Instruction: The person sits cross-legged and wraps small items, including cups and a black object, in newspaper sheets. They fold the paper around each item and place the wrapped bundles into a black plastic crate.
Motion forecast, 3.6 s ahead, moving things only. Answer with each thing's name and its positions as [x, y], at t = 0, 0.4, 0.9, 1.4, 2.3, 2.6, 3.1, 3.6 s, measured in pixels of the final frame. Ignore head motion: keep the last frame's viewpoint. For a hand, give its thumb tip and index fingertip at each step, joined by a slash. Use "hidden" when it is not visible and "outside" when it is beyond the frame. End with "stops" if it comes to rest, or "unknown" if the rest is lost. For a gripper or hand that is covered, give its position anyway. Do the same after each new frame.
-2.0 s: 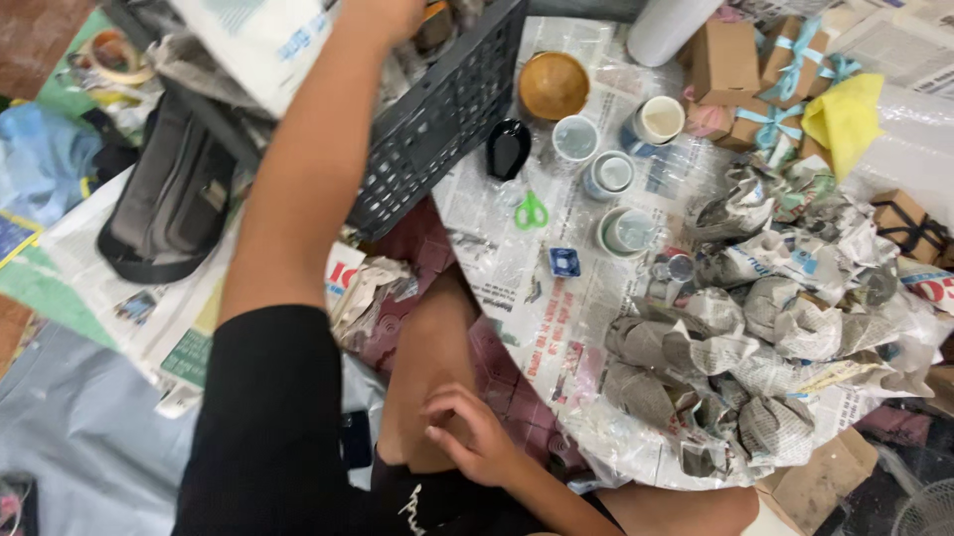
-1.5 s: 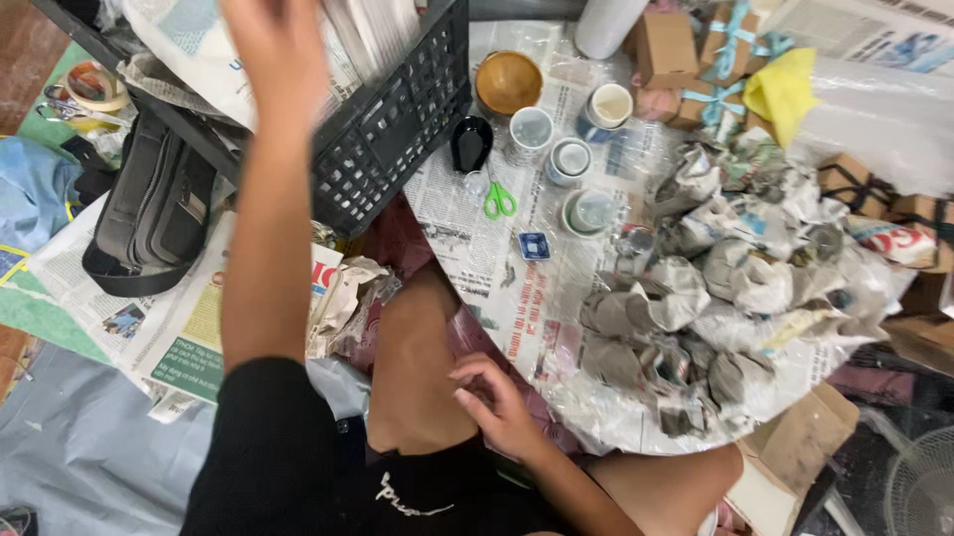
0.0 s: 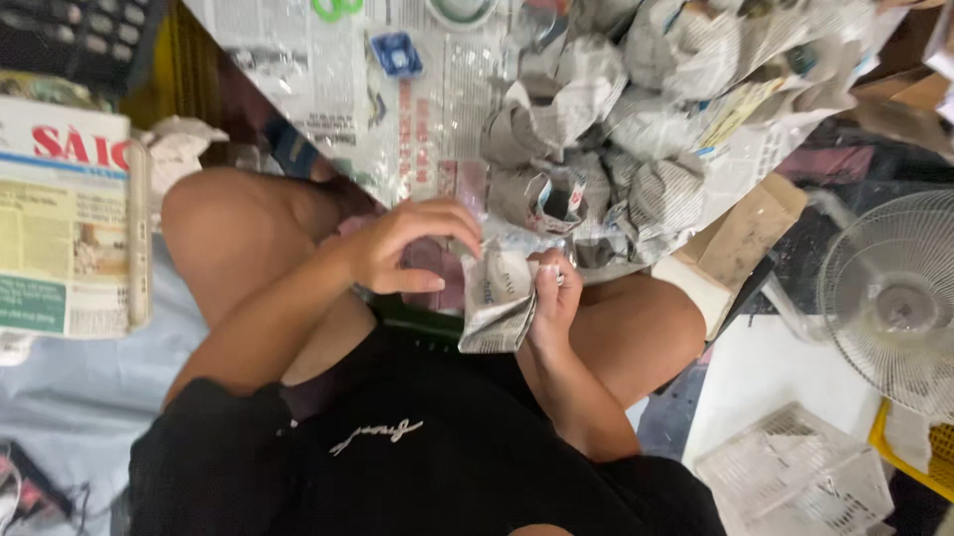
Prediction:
newspaper sheet with blue headline: [498, 298] [489, 265] [440, 272] [422, 305] [445, 218] [405, 208] [384, 167] [386, 176]
left hand: [445, 293]/[468, 255] [432, 241]/[425, 230] [387, 209]/[382, 208] [439, 280]/[470, 224] [421, 264]/[427, 188] [334, 178]/[343, 148] [282, 128]/[259, 111] [445, 213]/[446, 139]
right hand: [544, 267]/[537, 282] [552, 283]/[532, 277] [481, 285]/[470, 240] [437, 289]/[440, 243] [497, 240]/[479, 226] [506, 223]/[480, 213] [496, 213]/[478, 208] [475, 233]/[486, 207]

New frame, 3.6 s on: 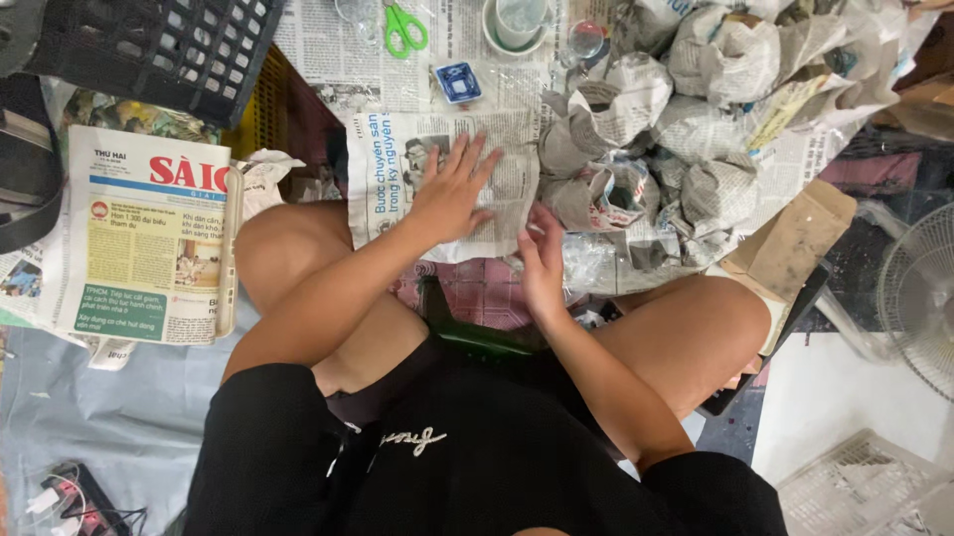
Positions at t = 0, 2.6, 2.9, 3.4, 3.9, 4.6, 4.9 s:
newspaper sheet with blue headline: [440, 182] [471, 254] [477, 251] [474, 250] [442, 193] [436, 189] [448, 216]
left hand: [492, 216]/[496, 148] [488, 279]/[491, 277] [492, 276]/[494, 274] [494, 285]/[519, 265] [510, 258]/[505, 203] [479, 266]/[494, 247] [448, 138]/[438, 86]

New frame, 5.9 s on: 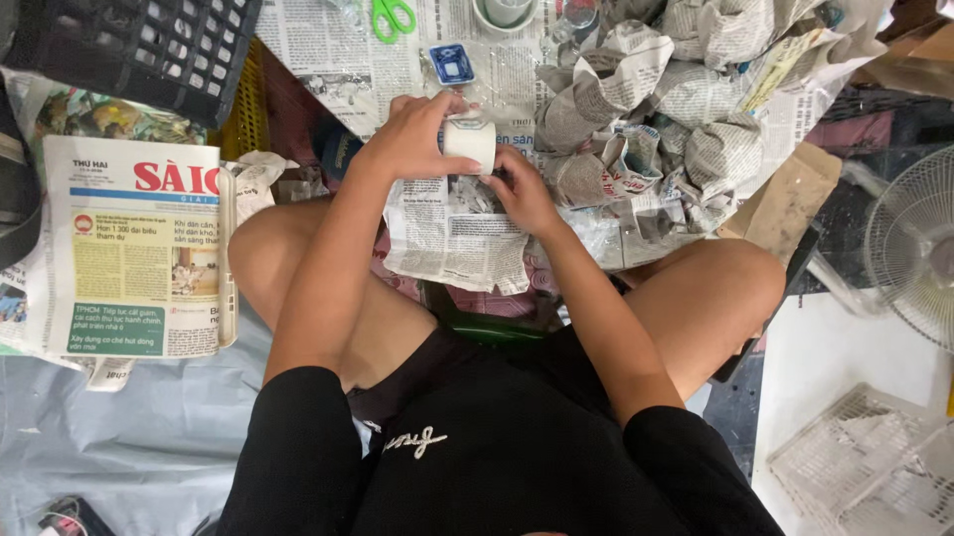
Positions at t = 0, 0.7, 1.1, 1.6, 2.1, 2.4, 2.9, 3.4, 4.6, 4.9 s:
white ceramic cup: [470, 144] [468, 140] [464, 137] [472, 124] [469, 135] [465, 140] hidden hidden hidden hidden
newspaper sheet with blue headline: [459, 216] [456, 205] [459, 202] [465, 179] [463, 181] [462, 180] [473, 178] hidden [469, 155] [470, 168]
left hand: [472, 172]/[462, 104] [451, 158]/[465, 108] [453, 155]/[467, 111] [461, 148]/[470, 102] [459, 133]/[463, 91] [459, 150]/[462, 105] [462, 164]/[464, 115] unknown
right hand: [483, 179]/[488, 168] [493, 171]/[506, 126] [463, 162]/[481, 106] [476, 147]/[486, 93] [477, 154]/[479, 108] [487, 145]/[481, 122] [489, 164]/[476, 109] unknown

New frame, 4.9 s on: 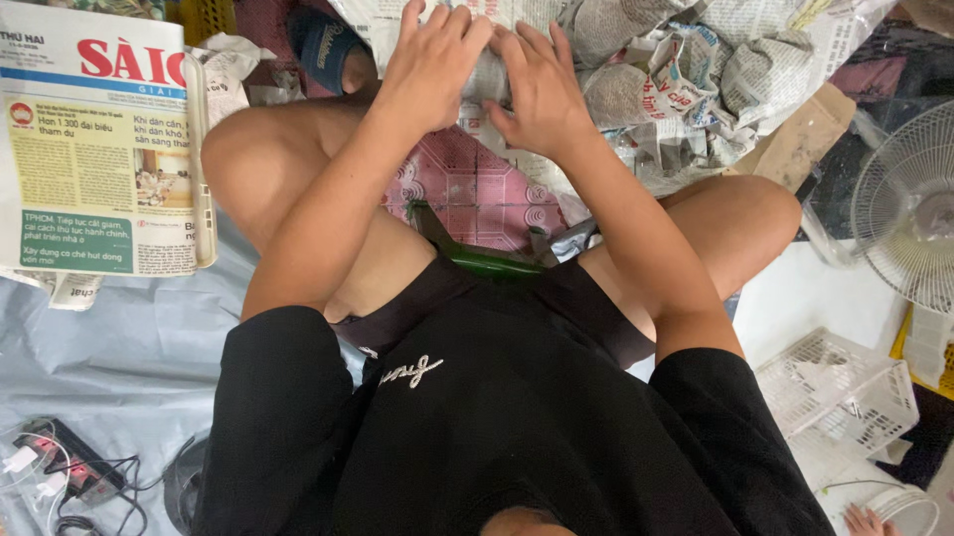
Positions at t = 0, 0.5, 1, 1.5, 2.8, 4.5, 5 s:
newspaper sheet with blue headline: [484, 77] [476, 95] [477, 102] [504, 94] [534, 96] hidden outside
left hand: [450, 82]/[482, 32] [456, 119]/[480, 57] [455, 135]/[462, 52] [458, 124]/[477, 50] [492, 138]/[513, 56] outside outside
right hand: [487, 113]/[499, 40] [482, 135]/[491, 48] [493, 144]/[484, 82] [499, 139]/[499, 100] [530, 123]/[556, 86] [749, 196]/[765, 106] [773, 203]/[738, 150]

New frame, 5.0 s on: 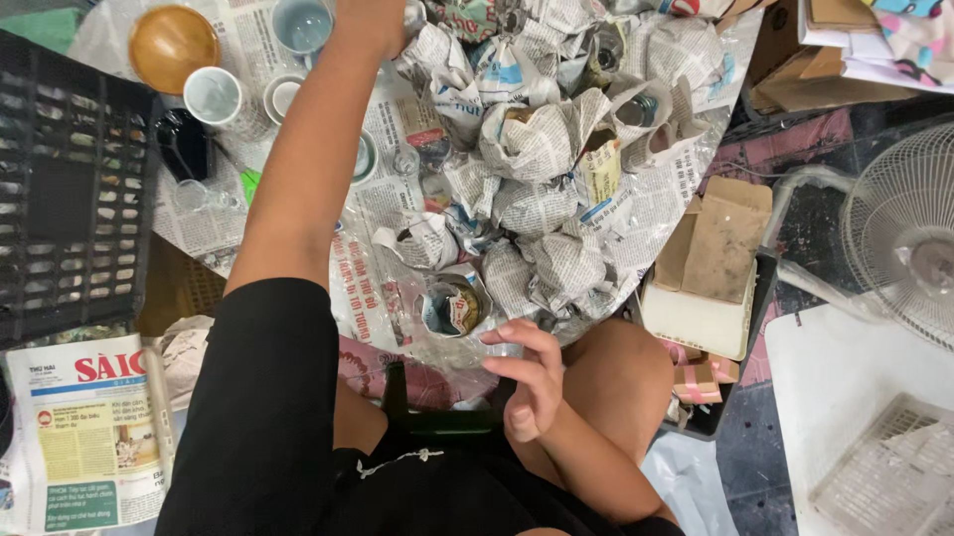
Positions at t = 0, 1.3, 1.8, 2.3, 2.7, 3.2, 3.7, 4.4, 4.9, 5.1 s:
newspaper sheet with blue headline: [410, 18] [138, 130] [138, 130] [138, 130] hidden hidden hidden hidden hidden hidden
newspaper piece with green and yellow print: hidden hidden hidden [278, 399] [362, 408] [401, 370] [377, 357] [331, 303] [332, 313] [313, 304]
left hand: [400, 30]/[388, 14] outside unknown
right hand: [522, 411]/[492, 359] outside [282, 503]/[251, 464] [346, 451]/[342, 395] [389, 418]/[383, 401] [415, 397]/[422, 347] [387, 382]/[399, 368] [391, 330]/[389, 341] [362, 360]/[399, 364] [307, 336]/[322, 325]

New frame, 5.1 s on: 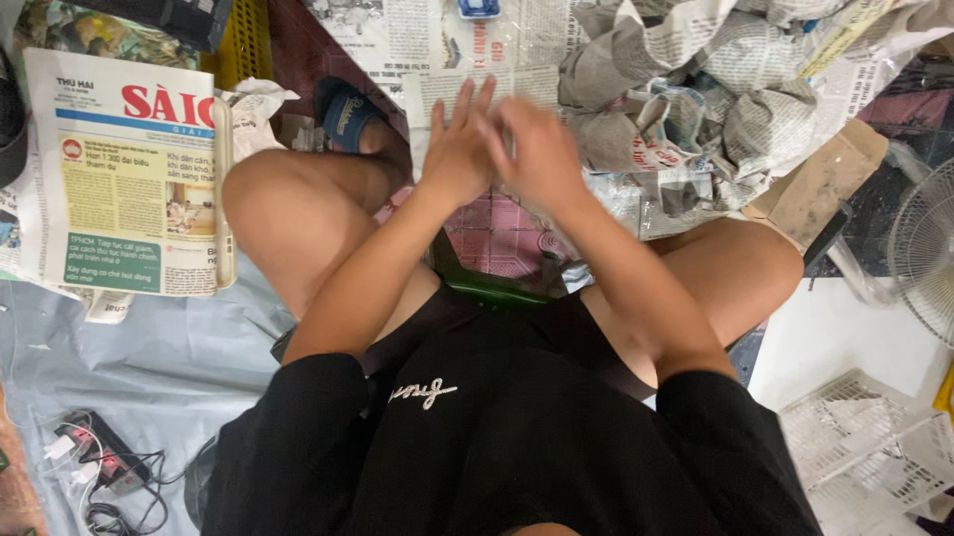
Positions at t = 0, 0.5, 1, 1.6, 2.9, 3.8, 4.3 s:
newspaper piece with green and yellow print: [455, 112] [448, 115] [445, 122] [481, 112] [472, 121] [477, 137] [464, 122]
small blue square dish: [477, 6] [477, 59] [477, 101] [495, 119] hidden hidden hidden
left hand: [504, 157]/[504, 101] [500, 157]/[500, 95] [422, 101]/[394, 82] [482, 121]/[483, 98] [471, 91]/[466, 60] [466, 98]/[471, 97] [454, 108]/[469, 98]
right hand: [485, 132]/[498, 126] [479, 25]/[478, 3] [491, 136]/[473, 101] [501, 123]/[499, 96] [458, 160]/[474, 117] [515, 160]/[482, 132] [472, 118]/[477, 108]

